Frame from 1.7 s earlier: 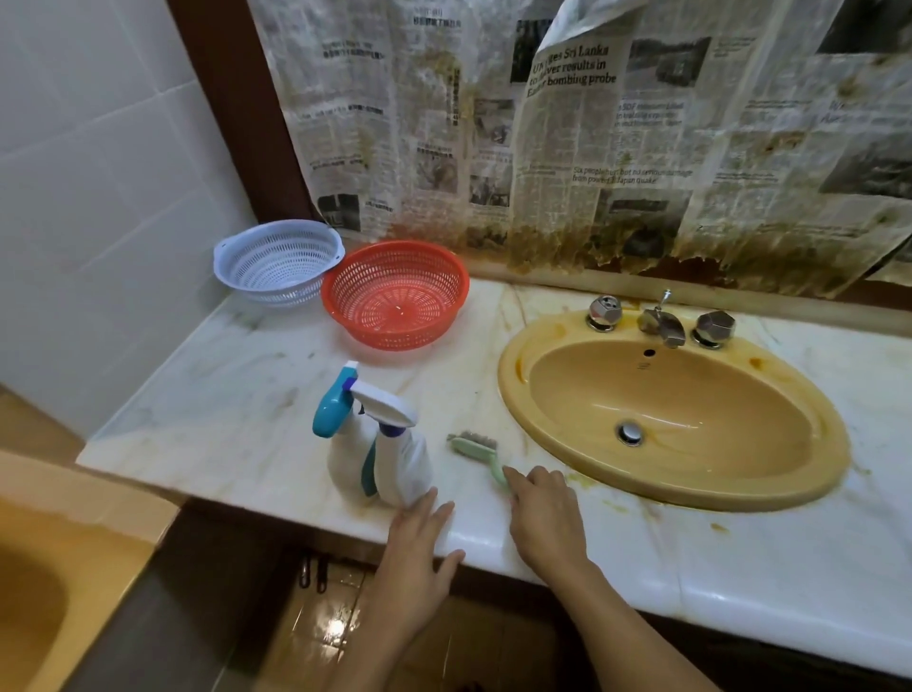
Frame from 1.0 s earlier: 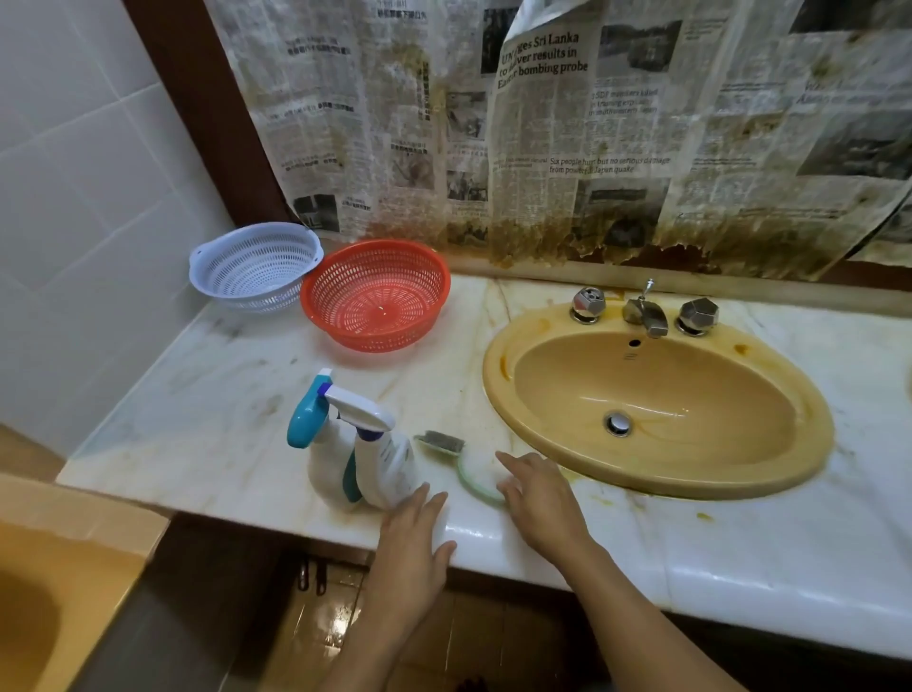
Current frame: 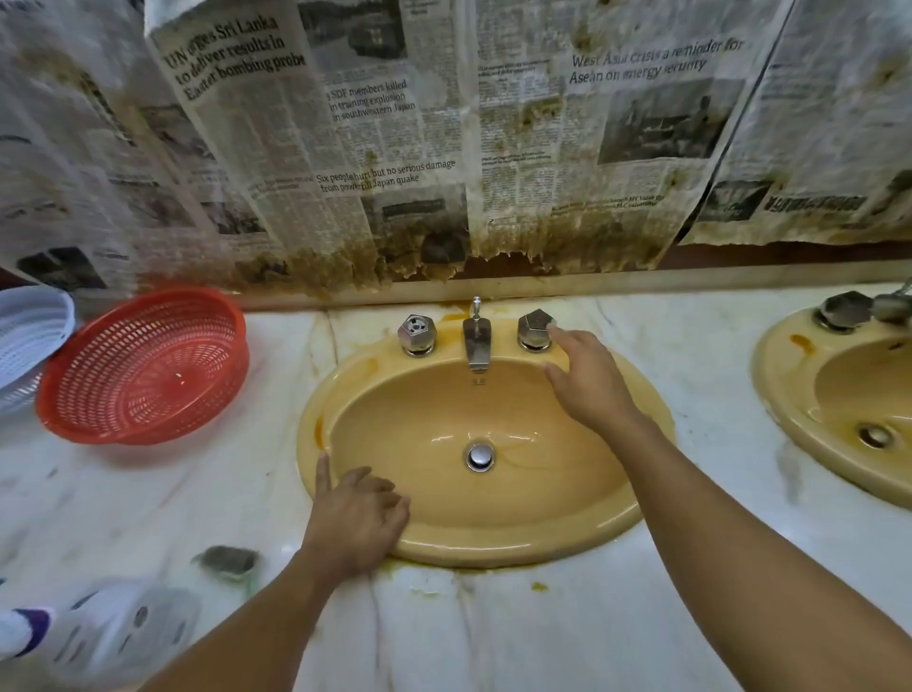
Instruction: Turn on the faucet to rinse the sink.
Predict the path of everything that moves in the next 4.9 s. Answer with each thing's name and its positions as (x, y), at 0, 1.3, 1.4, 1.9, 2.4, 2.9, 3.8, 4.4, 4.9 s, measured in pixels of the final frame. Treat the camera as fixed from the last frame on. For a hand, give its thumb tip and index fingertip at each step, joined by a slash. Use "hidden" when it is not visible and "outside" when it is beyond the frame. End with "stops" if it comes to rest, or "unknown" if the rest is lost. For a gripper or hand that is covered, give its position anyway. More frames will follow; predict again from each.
left hand: (406, 498)/(401, 503) (402, 491)/(382, 521) (402, 491)/(382, 521) (402, 489)/(381, 518) (402, 490)/(381, 518) (403, 490)/(384, 517) (403, 492)/(394, 517) (407, 497)/(429, 485) (444, 483)/(458, 453)
right hand: (545, 364)/(553, 327) (534, 324)/(515, 321) (534, 325)/(515, 325) (543, 335)/(513, 331) (528, 335)/(525, 335) (529, 333)/(517, 319) (529, 355)/(525, 339) (492, 397)/(477, 397) (503, 389)/(483, 411)

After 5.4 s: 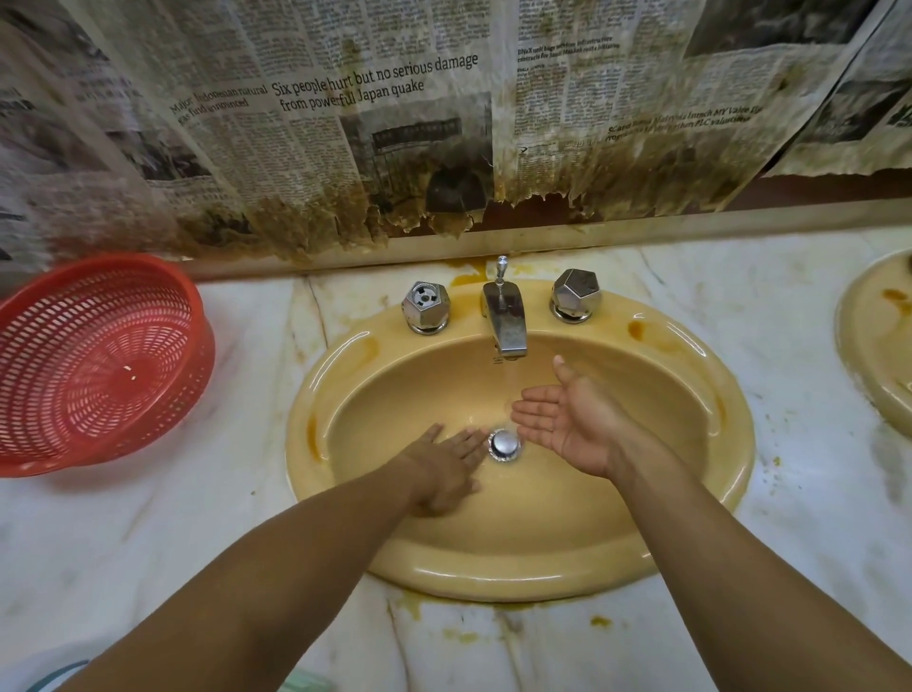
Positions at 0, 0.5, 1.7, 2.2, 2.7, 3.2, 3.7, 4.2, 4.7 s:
left hand: (479, 480)/(486, 439) (475, 472)/(481, 432) (472, 486)/(490, 444) (461, 475)/(478, 432) (458, 474)/(472, 430) (465, 497)/(481, 455) (443, 414)/(467, 380) (435, 415)/(464, 376) (443, 413)/(475, 382)
right hand: (548, 362)/(521, 402) (558, 368)/(521, 406) (571, 376)/(528, 404) (560, 368)/(514, 401) (553, 350)/(505, 386) (555, 351)/(509, 392) (561, 327)/(498, 358) (564, 361)/(508, 393) (562, 372)/(511, 402)

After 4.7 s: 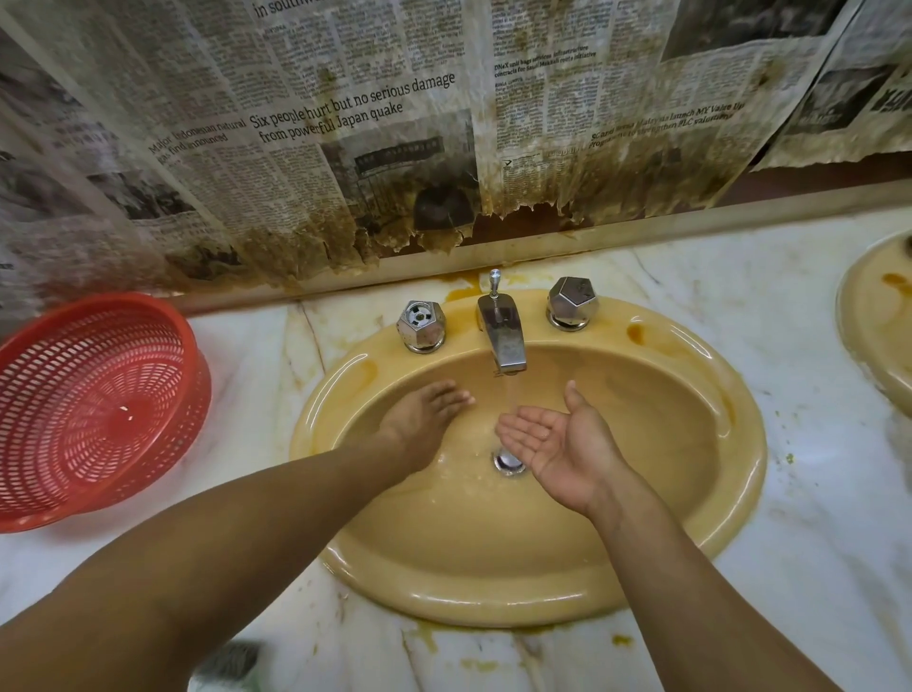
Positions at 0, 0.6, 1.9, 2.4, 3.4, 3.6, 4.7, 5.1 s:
left hand: (447, 431)/(476, 397) (423, 471)/(437, 418) (400, 505)/(407, 447) (439, 528)/(444, 501) (371, 510)/(359, 495) (388, 507)/(382, 482) (432, 565)/(446, 563) (417, 553)/(430, 548)
right hand: (563, 382)/(514, 416) (564, 349)/(500, 383) (572, 393)/(521, 406) (573, 403)/(526, 415) (511, 396)/(477, 404) (461, 413)/(433, 437) (492, 442)/(475, 476) (550, 380)/(516, 394)

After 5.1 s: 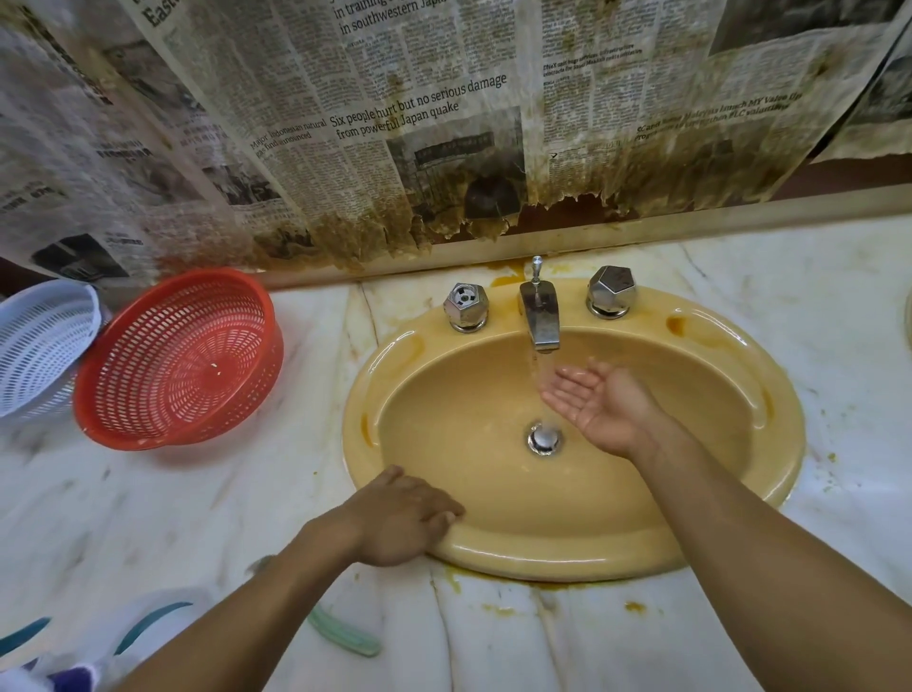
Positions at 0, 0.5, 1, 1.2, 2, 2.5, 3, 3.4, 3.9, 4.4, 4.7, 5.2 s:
left hand: (448, 506)/(461, 506) (472, 510)/(477, 516) (457, 491)/(455, 505) (498, 524)/(513, 524) (536, 523)/(544, 519) (499, 515)/(495, 521) (519, 406)/(536, 410) (532, 359)/(564, 366) (524, 407)/(553, 439) (432, 446)/(457, 454) (446, 444)/(467, 446) (529, 380)/(562, 386)
right hand: (584, 363)/(550, 375) (558, 444)/(548, 473) (627, 415)/(603, 439) (604, 388)/(572, 405) (610, 461)/(600, 480) (646, 452)/(622, 463) (641, 453)/(620, 461) (641, 457)/(623, 464) (574, 490)/(571, 466) (586, 512)/(585, 485) (606, 501)/(608, 483) (614, 514)/(622, 531)

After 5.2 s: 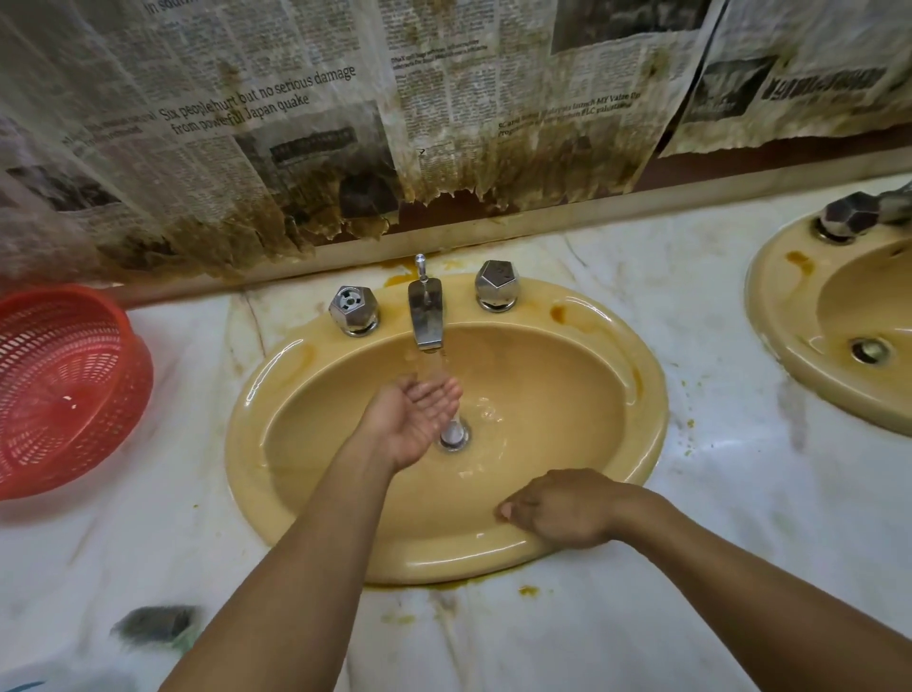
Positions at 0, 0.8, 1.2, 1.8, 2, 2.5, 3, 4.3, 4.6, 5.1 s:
left hand: (421, 381)/(453, 383) (408, 422)/(438, 431) (375, 427)/(408, 428) (406, 403)/(437, 405) (417, 387)/(448, 389) (475, 368)/(508, 375) (416, 393)/(442, 391) (395, 359)/(442, 368) (407, 367)/(454, 374) (401, 388)/(441, 393)
right hand: (504, 505)/(517, 518) (516, 514)/(515, 514) (535, 506)/(533, 518) (575, 470)/(606, 488) (574, 468)/(596, 487) (555, 430)/(541, 395) (524, 407)/(494, 371) (520, 399)/(488, 368) (524, 420)/(497, 388) (506, 402)/(478, 366)

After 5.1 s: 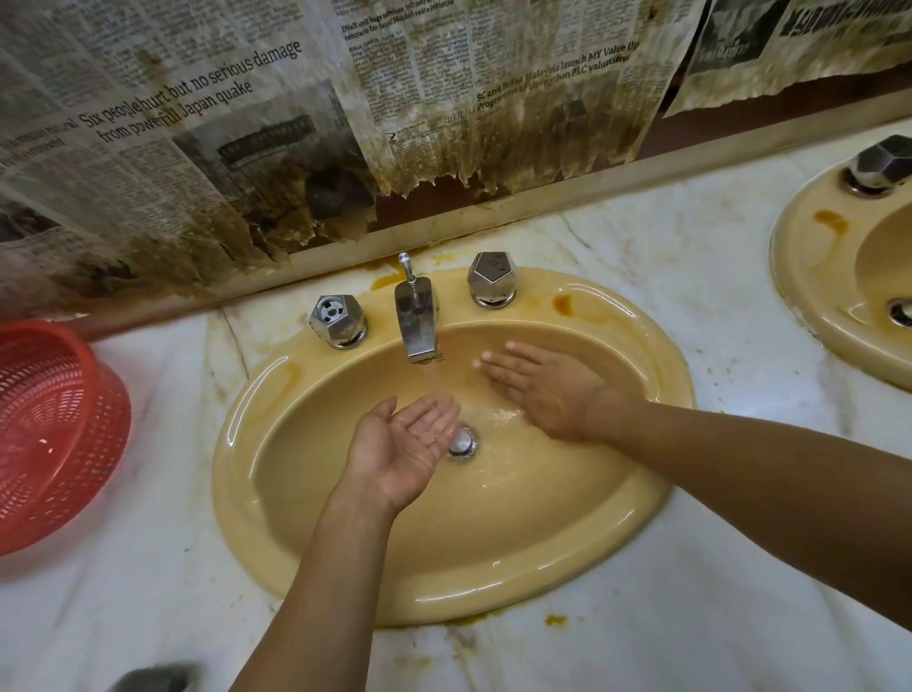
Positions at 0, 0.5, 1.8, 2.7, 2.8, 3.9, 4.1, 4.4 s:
left hand: (399, 401)/(443, 403) (371, 415)/(385, 403) (396, 424)/(422, 390) (364, 425)/(393, 383) (375, 414)/(406, 372) (366, 464)/(371, 408) (382, 502)/(385, 453) (387, 511)/(402, 520)
right hand: (515, 405)/(481, 368) (470, 418)/(463, 437) (478, 384)/(445, 385) (450, 344)/(419, 348) (453, 344)/(422, 360) (453, 400)/(427, 407) (446, 401)/(420, 412) (506, 407)/(494, 418)

